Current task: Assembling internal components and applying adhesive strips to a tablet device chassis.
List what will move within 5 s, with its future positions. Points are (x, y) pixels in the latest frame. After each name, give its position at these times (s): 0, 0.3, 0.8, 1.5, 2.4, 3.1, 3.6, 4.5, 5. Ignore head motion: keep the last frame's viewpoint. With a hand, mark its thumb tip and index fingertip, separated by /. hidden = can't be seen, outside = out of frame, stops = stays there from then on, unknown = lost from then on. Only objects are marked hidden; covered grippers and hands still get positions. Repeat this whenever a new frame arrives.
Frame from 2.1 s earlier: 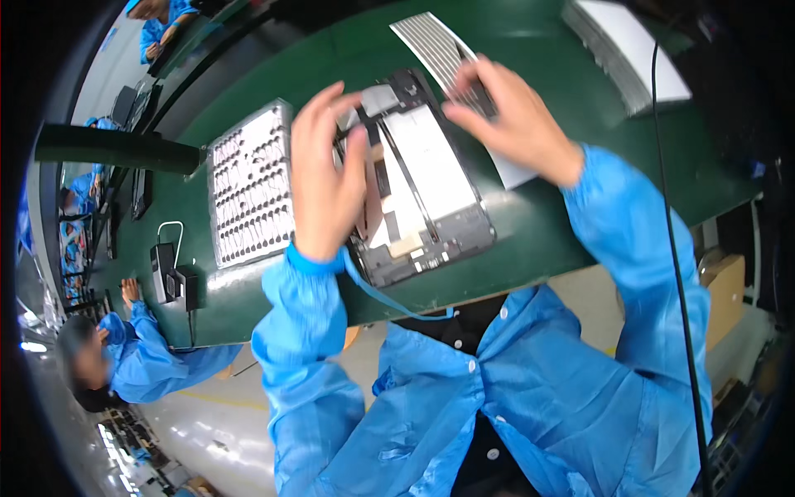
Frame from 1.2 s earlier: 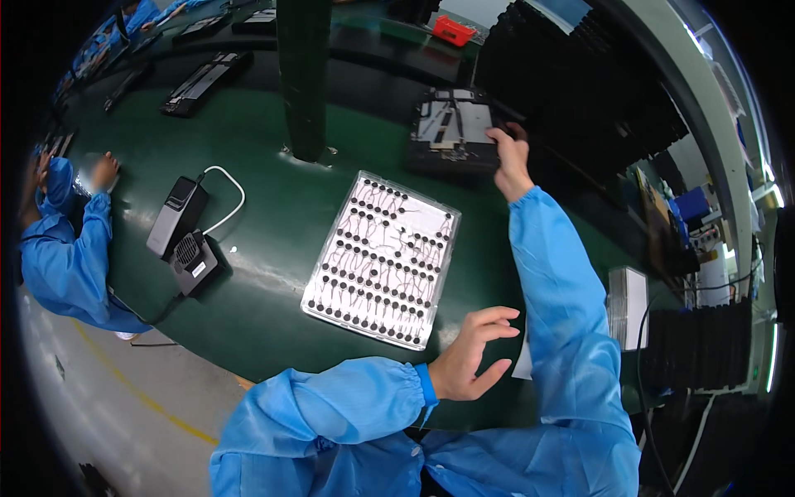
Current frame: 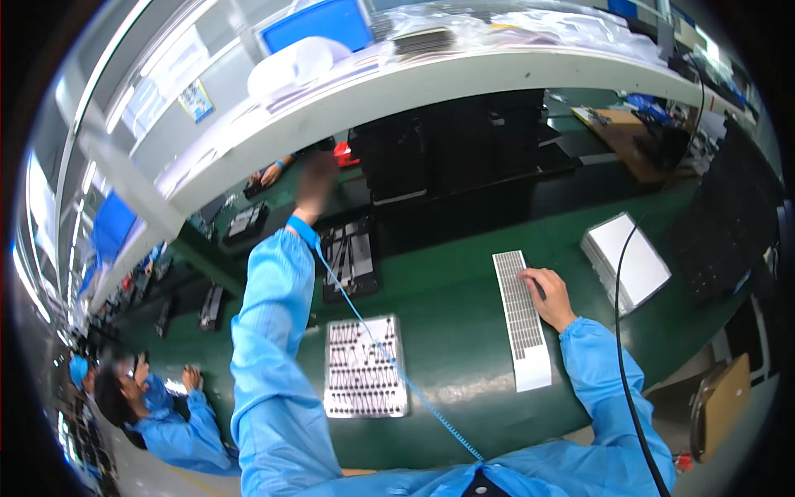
black tablet chassis with silver battery: hidden hidden hidden hidden (328, 170) (500, 326) (515, 327) (488, 346) (513, 382)
stack of black tablet chassis: hidden hidden hidden (372, 147) (337, 181) (503, 341) (511, 341) (497, 358) (520, 386)
black tweezers: (537, 286) (536, 281) (532, 272) hidden hidden (587, 273) (532, 263) hidden hidden
left hand: (322, 169)/(324, 160) (353, 121)/(359, 131) (327, 120)/(336, 122) (336, 108)/(343, 111) (295, 178)/(314, 174) (479, 365)/(474, 346) (481, 417)/(441, 386) (484, 397)/(443, 384) (408, 353)/(418, 342)
right hand: (522, 279)/(518, 274) (528, 282)/(526, 277) (517, 271)/(513, 265) (401, 135)/(401, 135) (390, 186)/(370, 164) (575, 274)/(570, 264) (520, 272)/(523, 265) (506, 283)/(514, 276) (542, 432)/(560, 397)

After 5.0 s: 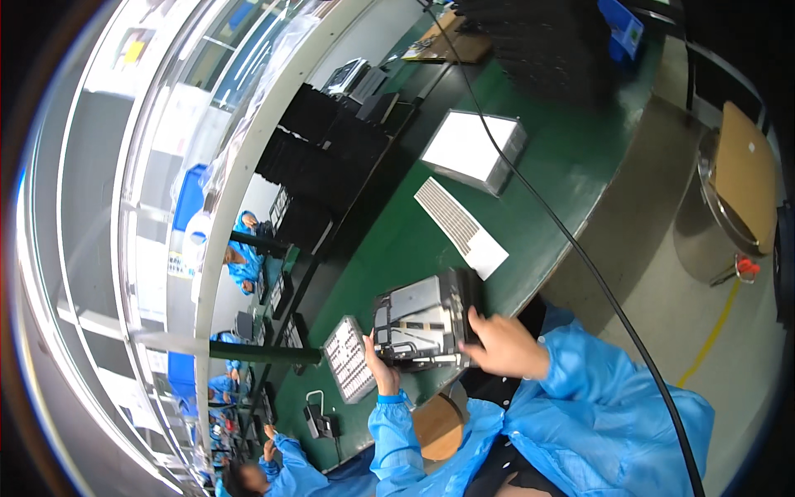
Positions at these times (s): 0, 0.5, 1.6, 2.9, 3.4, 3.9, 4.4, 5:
black tablet chassis with silver battery: (416, 319) (428, 320) (414, 330) (397, 317) stops
stack of black tablet chassis: (426, 319) (432, 324) (420, 331) (403, 318) stops
black tweezers: hidden hidden (478, 290) (490, 237) (456, 243) (462, 253) (446, 228) (357, 270)
small gray adhesive strip: hidden hidden hidden hidden hidden (460, 286) (438, 254) (357, 296)
left hand: (363, 337)/(376, 326) (373, 347)/(373, 333) (452, 371)/(405, 355) (501, 300)/(490, 276) (515, 317)/(493, 282) (521, 322)/(497, 285) (487, 336)/(473, 303) (356, 302)/(356, 289)
right hand: (462, 347)/(471, 309) (505, 322)/(501, 311) (456, 312)/(469, 300) (471, 241)/(465, 236) (450, 253)/(450, 252) (458, 264)/(459, 262) (439, 228)/(442, 233) (348, 279)/(360, 276)

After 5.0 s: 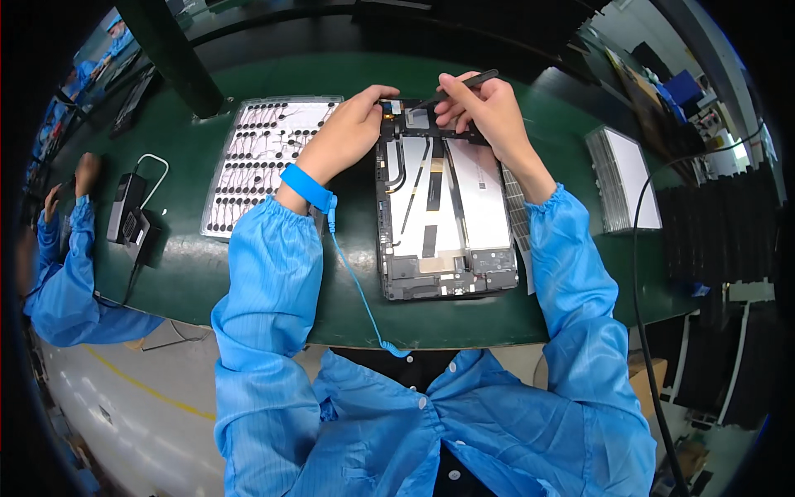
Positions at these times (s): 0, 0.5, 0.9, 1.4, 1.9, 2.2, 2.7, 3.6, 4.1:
black tweezers: (460, 87) (451, 90) (452, 89) (503, 76) (545, 208) (544, 216) (541, 213) (554, 198) (488, 91)
small gray adhesive strip: hidden hidden hidden hidden hidden (520, 243) (520, 243) (536, 213) (460, 111)
left hand: (377, 106)/(393, 92) (359, 111)/(386, 99) (363, 116)/(395, 106) (377, 129)/(407, 119) (524, 280)/(529, 246) (513, 290)/(521, 257) (502, 278)/(516, 256) (503, 273)/(511, 250) (439, 115)/(445, 98)
right hand: (440, 79)/(438, 93) (436, 79)/(435, 93) (435, 80)/(435, 93) (479, 67)/(467, 69) (538, 208)/(533, 205) (536, 218)/(530, 216) (534, 215)/(527, 214) (554, 192)/(543, 192) (483, 79)/(472, 91)

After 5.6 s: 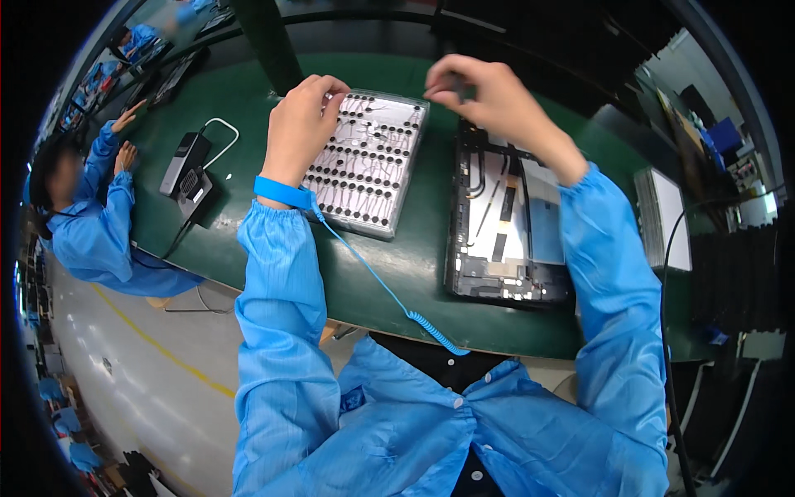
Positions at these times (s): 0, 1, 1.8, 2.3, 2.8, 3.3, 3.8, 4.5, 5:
black tweezers: (460, 87) (369, 91) (379, 103) (379, 95) (374, 97) (384, 105) (394, 98) (416, 80) (419, 78)
small round wired component: hidden hidden hidden hidden hidden (360, 107) (373, 106) (378, 100) (379, 98)
left hand: (345, 91)/(348, 85) (354, 104)/(355, 104) (360, 119)/(362, 112) (366, 125)/(364, 116) (359, 121)/(356, 117) (346, 113)/(349, 106) (367, 108)/(368, 101) (372, 103)/(371, 93) (366, 100)/(367, 94)
right hand: (443, 94)/(431, 81) (387, 115)/(380, 109) (387, 108)/(374, 99) (382, 111)/(374, 98) (383, 113)/(370, 97) (384, 117)/(379, 103) (390, 111)/(382, 93) (384, 96)/(402, 82) (385, 93)/(404, 80)

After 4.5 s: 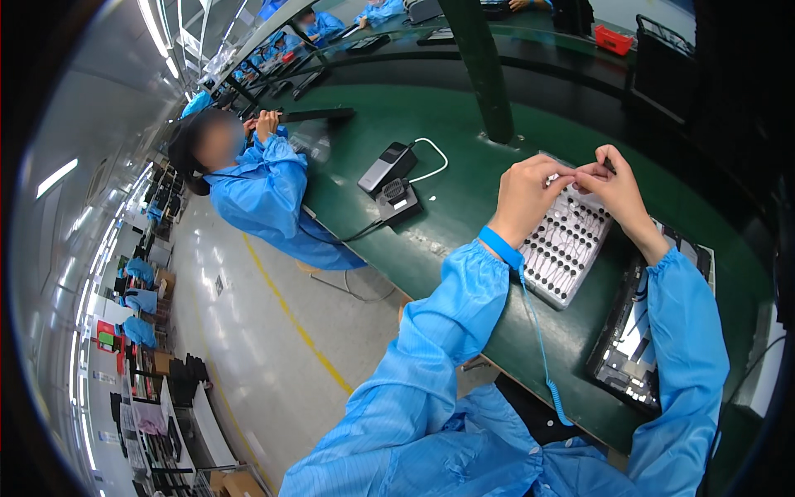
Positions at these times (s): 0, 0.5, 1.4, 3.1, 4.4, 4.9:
black tweezers: (607, 165) (610, 163) (697, 241) (724, 248) (698, 240) (717, 263)
small round wired component: (574, 176) (574, 175) (662, 241) (703, 249) (682, 257) hidden
left hand: (570, 179)/(570, 168) (565, 174)/(566, 169) (574, 187)/(572, 184) (701, 245)/(700, 238) (686, 261)/(685, 252) (684, 258)/(690, 237)
right hand: (578, 173)/(595, 163) (580, 170)/(597, 162) (666, 242)/(685, 233) (703, 245)/(719, 237) (683, 261)/(689, 223) (695, 267)/(713, 248)

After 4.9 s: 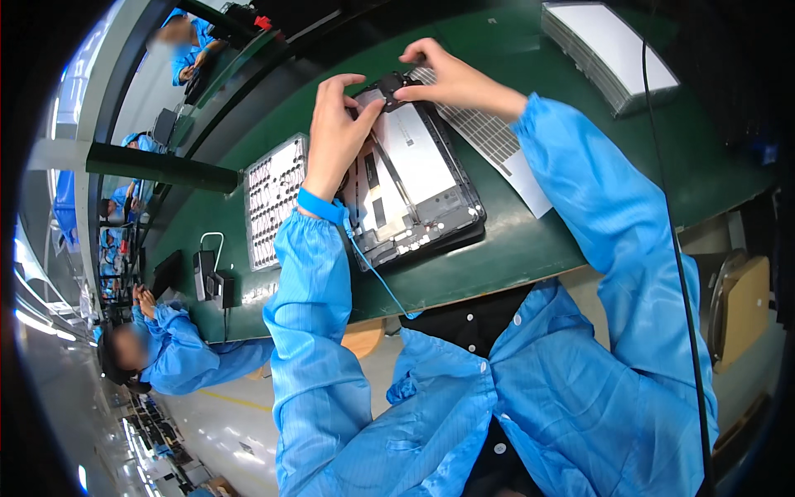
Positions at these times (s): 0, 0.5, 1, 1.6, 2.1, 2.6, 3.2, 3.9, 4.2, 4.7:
black tablet chassis with silver battery: (407, 174) (365, 150) (327, 55) (300, 84) stops
black tweezers: (420, 60) (415, 79) (365, 4) (505, 27) (525, 63) (510, 124) (510, 129) (381, 74) (375, 80) (372, 82)
small gray adhesive strip: hidden hidden hidden hidden hidden (491, 162) (491, 162) (342, 110) (339, 121) (336, 118)
left hand: (375, 101)/(364, 83) (313, 151)/(290, 134) (339, 145)/(334, 131) (377, 170)/(360, 143) (477, 214)/(502, 184) (500, 221)/(511, 190) (498, 211)/(516, 188) (356, 144)/(322, 116) (356, 143)/(329, 120) (355, 140)/(339, 120)
right hand: (400, 90)/(405, 57) (397, 112)/(400, 81) (346, 21)/(354, 4) (478, 24)/(475, 39) (502, 64)/(496, 67) (501, 134)/(495, 131) (499, 135)/(497, 135) (363, 82)/(370, 84) (357, 89)/(368, 90) (356, 91)/(365, 95)

